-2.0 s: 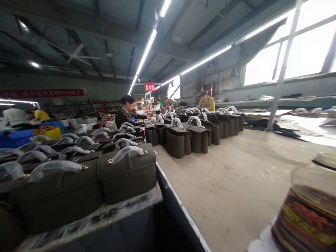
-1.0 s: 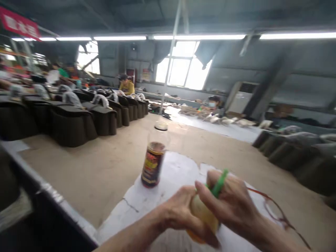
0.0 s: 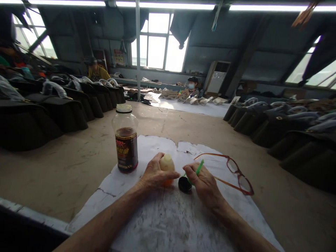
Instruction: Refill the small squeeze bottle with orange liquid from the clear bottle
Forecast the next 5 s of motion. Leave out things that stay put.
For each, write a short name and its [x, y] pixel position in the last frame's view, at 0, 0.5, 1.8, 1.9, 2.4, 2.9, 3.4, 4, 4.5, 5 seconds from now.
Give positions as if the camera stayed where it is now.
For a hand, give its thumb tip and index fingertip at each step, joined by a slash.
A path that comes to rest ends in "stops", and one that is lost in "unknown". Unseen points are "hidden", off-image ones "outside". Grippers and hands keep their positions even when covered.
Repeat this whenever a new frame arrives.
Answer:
clear plastic bottle with dark label: [126, 141] [126, 141] [126, 141] [126, 141] [126, 141] [129, 142] [91, 155] [79, 182] [88, 161] [95, 154]
small translucent squeeze bottle: [167, 169] [165, 170] [166, 169] [167, 168] [167, 170] [167, 170] [167, 170] [146, 185] stops
green nozzle cap: [196, 173] [185, 180] [187, 177] [188, 178] [192, 174] stops
left hand: [180, 174]/[169, 162] [165, 176]/[167, 157] [169, 177]/[169, 161] [170, 177]/[168, 160] [161, 181]/[154, 163] [143, 138]/[129, 126] [111, 164]/[103, 147] [69, 193]/[92, 170] [89, 163]/[104, 149] [100, 157]/[110, 147]
right hand: [186, 166]/[185, 172] [178, 173]/[180, 173] [181, 178]/[188, 177] [181, 180]/[188, 176] [188, 177]/[196, 165] unknown

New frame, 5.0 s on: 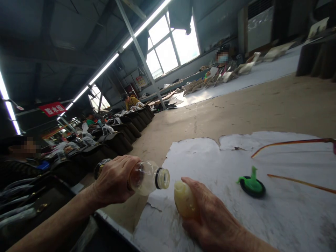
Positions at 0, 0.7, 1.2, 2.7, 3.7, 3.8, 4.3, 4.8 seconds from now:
clear plastic bottle with dark label: [131, 176] [133, 169] [135, 167] [138, 167] stops
left hand: [137, 177]/[141, 166] [137, 168]/[142, 159] [139, 165]/[144, 157] [140, 166]/[143, 156] [139, 163]/[144, 154] stops
right hand: [194, 220]/[182, 181] [195, 221]/[183, 185] stops

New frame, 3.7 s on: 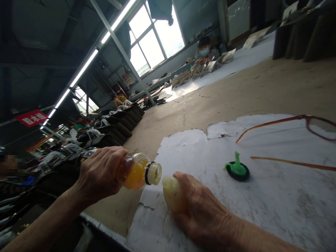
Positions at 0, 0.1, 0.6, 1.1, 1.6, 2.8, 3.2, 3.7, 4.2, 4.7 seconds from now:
clear plastic bottle with dark label: [121, 168] [121, 168] [122, 167] [122, 167] [121, 166] [119, 165] [119, 165] [118, 164] [116, 163] [115, 162]
left hand: [124, 164]/[128, 154] [124, 164]/[128, 154] [127, 163]/[128, 155] [125, 163]/[129, 154] [124, 161]/[127, 153] [123, 159]/[126, 151] [122, 159]/[125, 150] [121, 159]/[125, 150] [121, 159]/[123, 150] [120, 156]/[122, 148]
right hand: [185, 213]/[172, 182] [185, 213]/[172, 182] [185, 211]/[173, 181] [183, 209]/[172, 180] [184, 210]/[172, 180] [183, 212]/[173, 174] [178, 215]/[174, 173] [189, 182]/[181, 172] [189, 178]/[183, 171] [190, 178]/[183, 172]

